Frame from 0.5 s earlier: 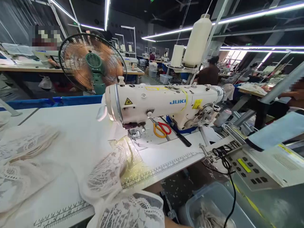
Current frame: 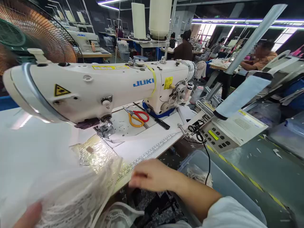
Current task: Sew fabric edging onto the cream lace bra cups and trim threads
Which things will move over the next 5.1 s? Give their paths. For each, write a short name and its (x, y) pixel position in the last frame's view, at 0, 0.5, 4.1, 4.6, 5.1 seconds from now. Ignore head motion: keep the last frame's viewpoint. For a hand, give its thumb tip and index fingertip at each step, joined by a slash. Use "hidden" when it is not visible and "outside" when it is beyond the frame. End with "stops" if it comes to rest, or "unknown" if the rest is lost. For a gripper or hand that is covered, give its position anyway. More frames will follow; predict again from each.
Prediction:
cream lace bra: hidden (98, 195) (114, 192) (105, 189) (90, 183)
right hand: (121, 191)/(131, 189) (113, 182)/(127, 178) unknown

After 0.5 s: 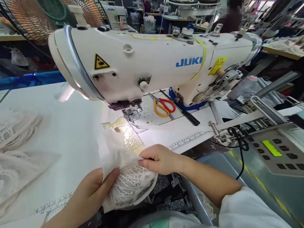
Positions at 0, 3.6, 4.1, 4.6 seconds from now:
cream lace bra: (126, 174) (137, 172) (130, 169) (118, 160)
left hand: (124, 168)/(112, 189) (122, 133)/(123, 127) (124, 146)/(128, 142) (121, 137)/(127, 136)

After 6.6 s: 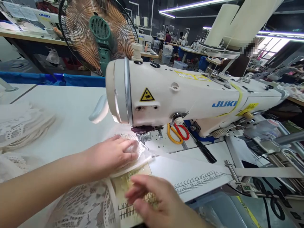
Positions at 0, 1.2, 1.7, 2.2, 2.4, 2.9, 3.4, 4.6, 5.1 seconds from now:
cream lace bra: (105, 181) (106, 167) (106, 158) (107, 152) (101, 156) (118, 156) (120, 154) (119, 146) (119, 145)
left hand: (124, 166)/(134, 164) (127, 156)/(137, 156) (123, 142)/(135, 142) (118, 154)/(118, 159) (121, 151)/(112, 156) (114, 155)/(128, 148) (119, 150)/(129, 146) unknown
right hand: (132, 203)/(123, 179) (152, 166)/(141, 150) (151, 164)/(142, 151) (144, 176)/(141, 174) (119, 205)/(113, 182) (142, 168)/(136, 167) (144, 164)/(138, 155) (143, 160)/(141, 157) (142, 163)/(139, 155)

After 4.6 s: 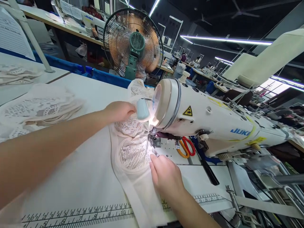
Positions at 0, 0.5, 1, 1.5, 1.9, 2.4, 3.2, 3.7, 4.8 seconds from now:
cream lace bra: (133, 144) (133, 144) (137, 148) (140, 154) (140, 150) (141, 149) (145, 153) (141, 137) (130, 112)
right hand: (153, 164)/(150, 160) (152, 166)/(148, 158) (156, 173)/(150, 160) (158, 172)/(150, 154) (158, 179)/(150, 148) (159, 179)/(150, 151) (163, 188)/(152, 172) (166, 188)/(154, 179) (160, 174)/(151, 156)

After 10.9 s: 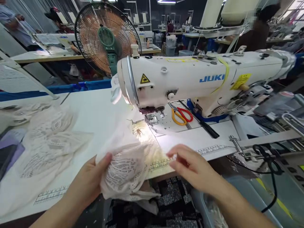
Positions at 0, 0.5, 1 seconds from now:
cream lace bra: hidden (133, 167) (138, 175)
right hand: (164, 169)/(162, 166) (143, 157)/(154, 158) (151, 155)/(158, 159)

